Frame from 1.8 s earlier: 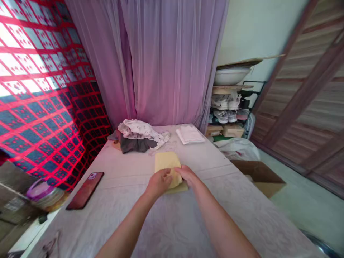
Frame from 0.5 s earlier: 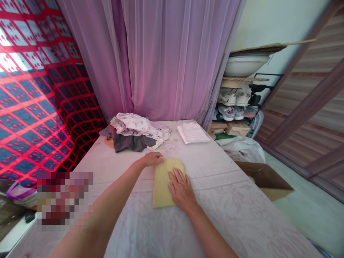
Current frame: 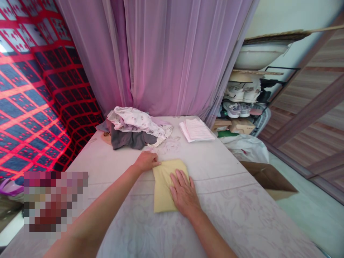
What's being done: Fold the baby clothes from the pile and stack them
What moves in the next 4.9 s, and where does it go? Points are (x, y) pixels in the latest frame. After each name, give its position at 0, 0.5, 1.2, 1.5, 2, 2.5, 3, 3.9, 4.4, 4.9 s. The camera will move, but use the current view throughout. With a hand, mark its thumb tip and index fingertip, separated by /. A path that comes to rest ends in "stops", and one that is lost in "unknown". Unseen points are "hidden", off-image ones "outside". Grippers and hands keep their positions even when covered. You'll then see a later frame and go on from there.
left hand: (160, 164)/(156, 164) (161, 175)/(157, 181) (153, 176)/(150, 170) (166, 176)/(162, 166) (169, 177)/(168, 164) (181, 180)/(177, 167) (181, 181)/(177, 167) (183, 181)/(176, 168) (184, 181)/(177, 166) (155, 187)/(151, 182)
right hand: (173, 187)/(170, 175) (173, 187)/(171, 174) (172, 187)/(170, 175) (172, 186)/(170, 175) (182, 175)/(176, 169) (178, 159)/(172, 156) (175, 161)/(172, 160) (175, 159)/(175, 151) (183, 165)/(183, 165) (183, 169)/(183, 170)

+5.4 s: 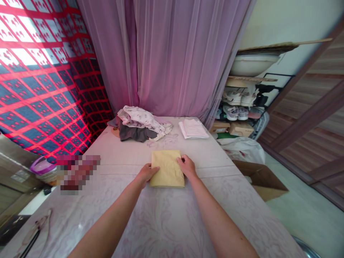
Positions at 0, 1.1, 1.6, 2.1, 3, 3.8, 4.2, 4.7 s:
pale yellow baby garment: (167, 168) (147, 158) (148, 159) (148, 158) (146, 159) (149, 160) (144, 160) (147, 159)
left hand: (157, 167)/(156, 166) (154, 171)/(158, 164) (161, 166)/(163, 162) (158, 166)/(161, 161) (143, 157)/(143, 159) (146, 154)/(143, 149) (134, 153)/(134, 150) (135, 161)/(133, 157)
right hand: (178, 158)/(178, 160) (168, 170)/(165, 165) (167, 170)/(164, 169) (168, 169)/(166, 161) (153, 152)/(153, 146) (151, 154)/(155, 149) (153, 154)/(155, 148) (161, 161)/(163, 156)

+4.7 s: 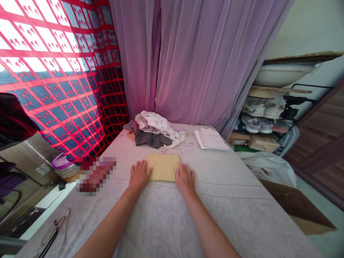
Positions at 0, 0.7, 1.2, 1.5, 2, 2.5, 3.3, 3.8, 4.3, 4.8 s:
pale yellow baby garment: (163, 167) (174, 172) (171, 173) (172, 172) (174, 172) (176, 171) (174, 172) (174, 171) (175, 167) (177, 166)
left hand: (151, 167)/(148, 162) (157, 173)/(155, 173) (170, 164)/(167, 158) (170, 165)/(164, 158) (170, 164)/(162, 158) (161, 172)/(160, 163) (161, 185)/(162, 179) (164, 189)/(168, 177) (165, 175)/(171, 168) (165, 155)/(164, 151)
right hand: (177, 171)/(179, 165) (191, 180)/(193, 181) (173, 165)/(174, 159) (175, 164)/(180, 159) (180, 164)/(186, 160) (202, 182)/(199, 176) (192, 187)/(189, 181) (192, 180)/(188, 179) (193, 171)/(190, 169) (196, 156)/(193, 155)

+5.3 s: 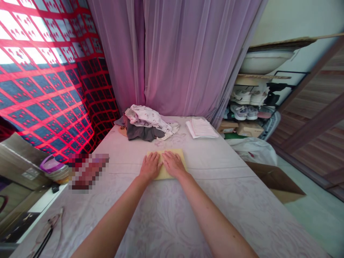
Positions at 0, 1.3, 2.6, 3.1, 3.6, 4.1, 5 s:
pale yellow baby garment: (165, 164) (167, 167) (185, 151) (185, 148) (202, 121) (202, 125) (202, 125)
left hand: (160, 163)/(159, 156) (141, 166)/(143, 162) (176, 147)/(179, 148) (180, 139)/(179, 137) (195, 114)/(195, 113) (201, 125)/(190, 119) (199, 126)/(197, 119)
right hand: (165, 161)/(162, 155) (171, 159)/(171, 155) (196, 147)/(194, 145) (224, 148)/(218, 148) (215, 151)/(210, 155) (214, 149)/(206, 151) (211, 148)/(204, 150)

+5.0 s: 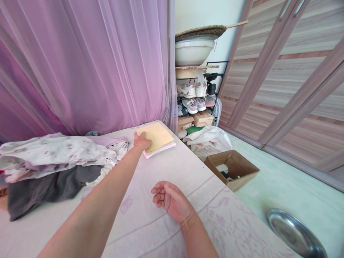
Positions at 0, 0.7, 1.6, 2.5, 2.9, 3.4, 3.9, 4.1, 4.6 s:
left hand: (151, 140)/(147, 131) (155, 154)/(155, 145) (95, 235)/(101, 216) (94, 244)/(98, 224) (94, 246)/(98, 225) stops
right hand: (164, 185)/(156, 188) (164, 184)/(157, 186) (162, 181)/(160, 179) (163, 185)/(162, 182) (160, 194)/(159, 187) (165, 186)/(163, 181) (168, 187)/(167, 182) (170, 191)/(169, 185) (167, 196)/(167, 188)

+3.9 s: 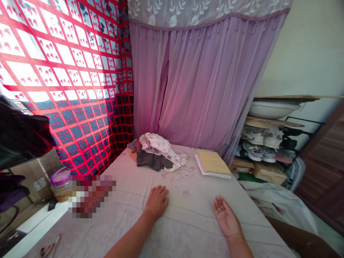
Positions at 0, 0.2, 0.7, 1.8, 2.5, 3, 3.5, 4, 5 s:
white floral baby garment: (160, 145) (160, 145) (160, 145) (160, 145) (166, 146) (164, 159) (164, 184) (166, 185) (168, 191)
left hand: (167, 200)/(168, 192) (167, 199)/(169, 192) (168, 200)/(169, 192) (157, 168)/(158, 161) (162, 148)/(163, 143) (165, 130)/(168, 122) (160, 165)/(160, 160) (164, 170)/(165, 167) (162, 171)/(161, 172)
right hand: (221, 200)/(219, 197) (223, 204)/(221, 201) (220, 205)/(218, 202) (206, 188)/(205, 186) stops

